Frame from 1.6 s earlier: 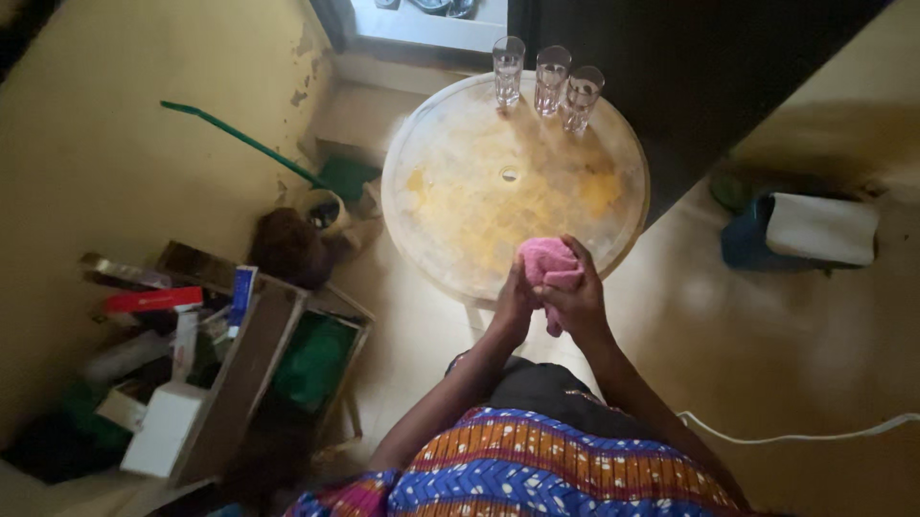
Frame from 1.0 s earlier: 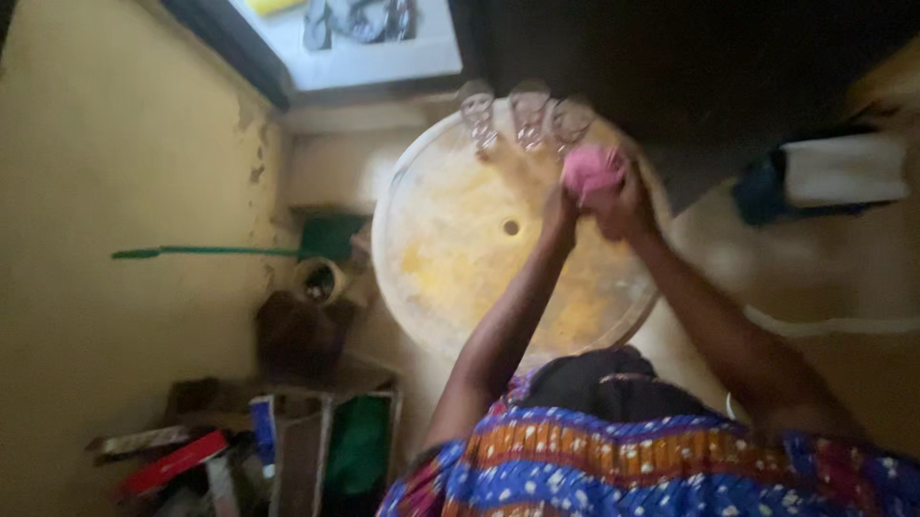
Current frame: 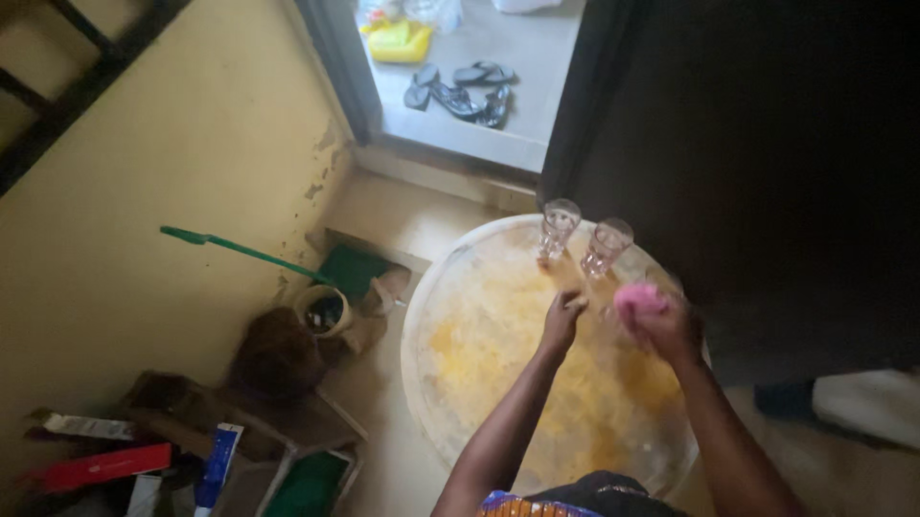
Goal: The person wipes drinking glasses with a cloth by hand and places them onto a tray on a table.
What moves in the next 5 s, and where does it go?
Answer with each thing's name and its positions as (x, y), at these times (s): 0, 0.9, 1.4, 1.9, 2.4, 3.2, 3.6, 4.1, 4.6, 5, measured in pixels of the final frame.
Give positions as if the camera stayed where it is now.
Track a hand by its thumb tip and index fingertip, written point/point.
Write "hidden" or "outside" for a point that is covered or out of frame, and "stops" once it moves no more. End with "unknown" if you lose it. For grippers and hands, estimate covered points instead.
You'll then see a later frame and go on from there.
pink cloth: (640, 300) (613, 446) outside outside (730, 431) (732, 422) outside (682, 462) (673, 450) (671, 439)
clear drinking glass: (634, 304) (579, 300) (631, 331) (624, 332) (648, 385) (646, 401) (603, 351) (607, 399) (611, 394) (606, 376)
left hand: (585, 300)/(582, 291) (562, 340)/(608, 343) (639, 418)/(653, 400) (607, 404)/(642, 392) (635, 412)/(683, 425) (633, 422)/(669, 417) (577, 370)/(620, 368) (586, 389)/(642, 403) (601, 397)/(648, 401) (597, 379)/(634, 374)
right hand: (632, 309)/(642, 296) (598, 473)/(618, 448) outside outside/(663, 516) (720, 449)/(747, 424) (717, 445)/(732, 420) outside (676, 470)/(694, 437) (663, 459)/(690, 439) (664, 459)/(689, 431)

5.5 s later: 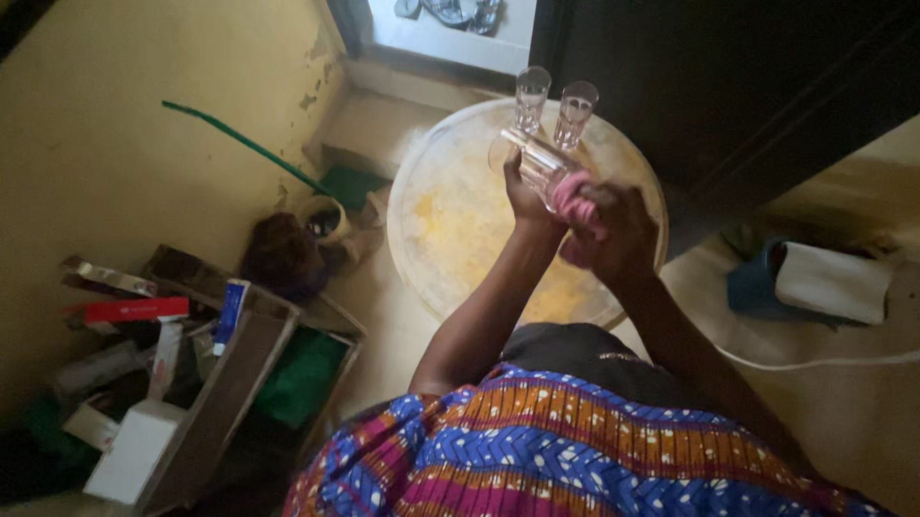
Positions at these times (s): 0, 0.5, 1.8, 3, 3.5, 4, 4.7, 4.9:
pink cloth: (578, 205) (601, 202) (641, 259) (628, 258) (607, 219) (647, 238) (632, 237) (620, 230)
clear drinking glass: (538, 167) (533, 154) (590, 233) (601, 249) (574, 250) (611, 253) (576, 250) (575, 251)
left hand: (512, 147)/(551, 137) (508, 143)/(545, 128) (584, 275)/(593, 196) (600, 285)/(611, 213) (590, 271)/(594, 204) (607, 296)/(615, 214) (602, 280)/(583, 204) (597, 280)/(584, 216)
right hand: (566, 212)/(584, 193) (588, 198)/(607, 177) (628, 240)/(629, 224) (626, 228)/(642, 220) (623, 237)/(633, 192) (669, 199)/(656, 204) (603, 265)/(620, 212) (596, 256)/(614, 199)

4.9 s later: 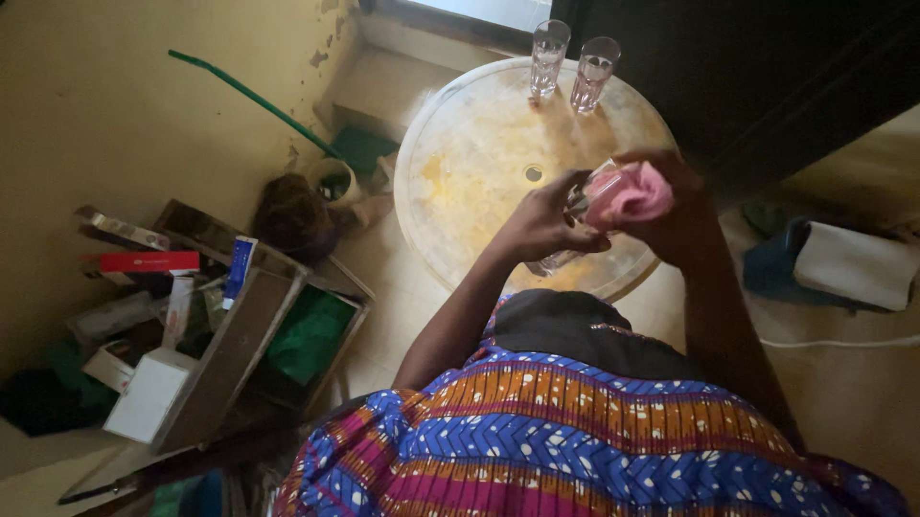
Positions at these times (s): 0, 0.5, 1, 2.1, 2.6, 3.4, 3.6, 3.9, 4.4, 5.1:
pink cloth: (630, 194) (643, 151) (654, 136) (724, 260) (705, 286) (654, 445) outside outside outside outside
clear drinking glass: (581, 215) (581, 230) (600, 202) (625, 256) (631, 253) (607, 376) (628, 446) outside outside outside
left hand: (602, 245)/(594, 179) (548, 209)/(636, 215) (628, 207)/(589, 155) (616, 254)/(645, 218) (628, 252)/(659, 224) (609, 370)/(645, 367) (639, 428)/(676, 445) outside outside outside
right hand: (603, 220)/(625, 160) (617, 156)/(636, 128) (617, 148)/(638, 112) (708, 253)/(731, 237) (667, 287)/(685, 266) (628, 415)/(646, 413) (656, 501)/(695, 503) outside outside outside

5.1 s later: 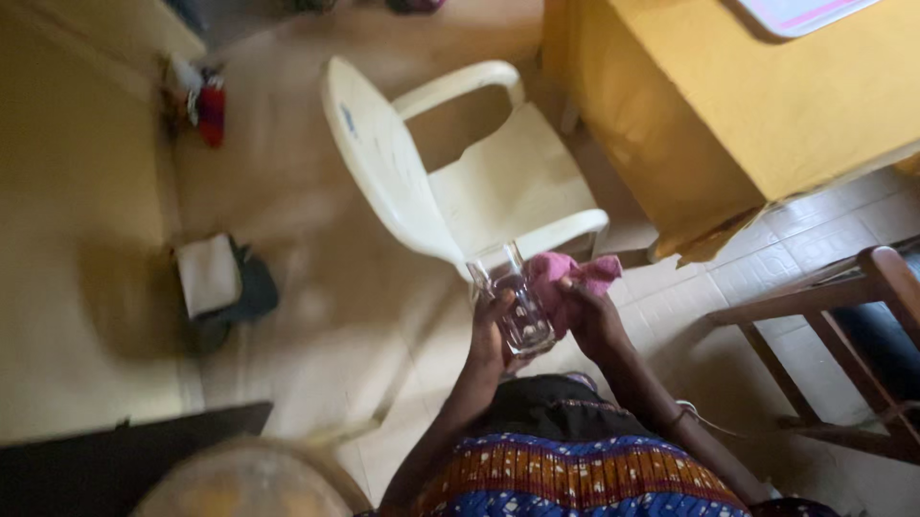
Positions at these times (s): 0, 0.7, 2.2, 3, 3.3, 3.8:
pink cloth: (566, 277) (563, 208) (758, 176) (861, 157) (877, 124) (871, 117)
clear drinking glass: (512, 300) (509, 220) (723, 133) (811, 111) (820, 86) (802, 88)
left hand: (513, 292)/(517, 266) (501, 210)/(509, 192) (732, 157)/(730, 106) (801, 146)/(820, 94) (813, 116)/(832, 83) (803, 113)/(806, 92)
right hand: (565, 285)/(549, 266) (564, 208)/(550, 194) (768, 163)/(740, 145) (834, 156)/(827, 147) (853, 121)/(859, 113) (843, 119)/(852, 115)

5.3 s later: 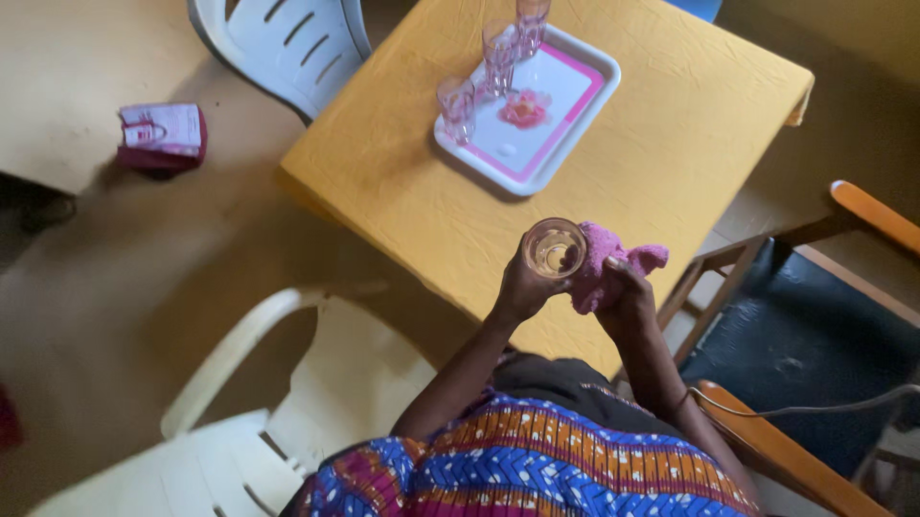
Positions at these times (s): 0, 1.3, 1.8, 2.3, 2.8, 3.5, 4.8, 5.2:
pink cloth: (607, 263) (562, 159) (567, 158) (571, 158) (583, 186) (566, 261) (585, 357) (540, 377)
clear drinking glass: (553, 254) (525, 151) stops
left hand: (576, 285)/(550, 231) (541, 176)/(521, 146) (539, 177)/(517, 147) (539, 179)/(513, 149) (520, 184)/(497, 157) (533, 243)/(546, 233) (549, 323)/(581, 322) (505, 344)/(527, 357)
right hand: (613, 261)/(594, 249) (553, 151)/(545, 159) (557, 153)/(549, 160) (560, 155)/(552, 167) (589, 188)/(583, 180) (601, 252)/(581, 243) (630, 333)/(601, 313) (576, 349)/(545, 334)

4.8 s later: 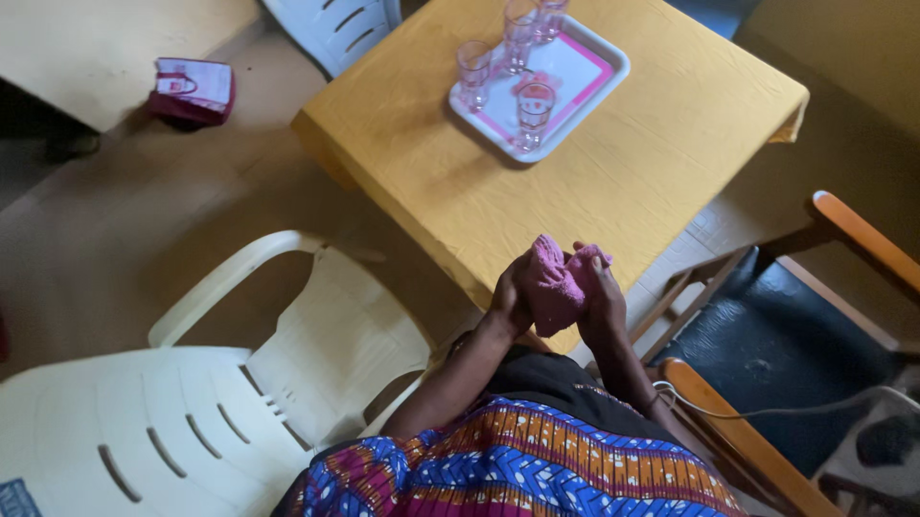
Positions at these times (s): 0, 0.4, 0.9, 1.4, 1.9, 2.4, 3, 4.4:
pink cloth: (556, 284) (513, 295) (490, 336) (460, 381) (433, 403) (471, 439) outside outside
left hand: (528, 249)/(558, 251) (484, 262)/(503, 272) (453, 307)/(478, 302) (427, 351)/(451, 342) (396, 373)/(418, 364) (437, 409)/(458, 398) outside/(423, 496) outside
right hand: (599, 260)/(577, 248) (548, 268)/(523, 260) (528, 308)/(513, 294) (481, 363)/(470, 347) (450, 388)/(438, 375) (473, 428)/(469, 411) (457, 472)/(452, 473) outside

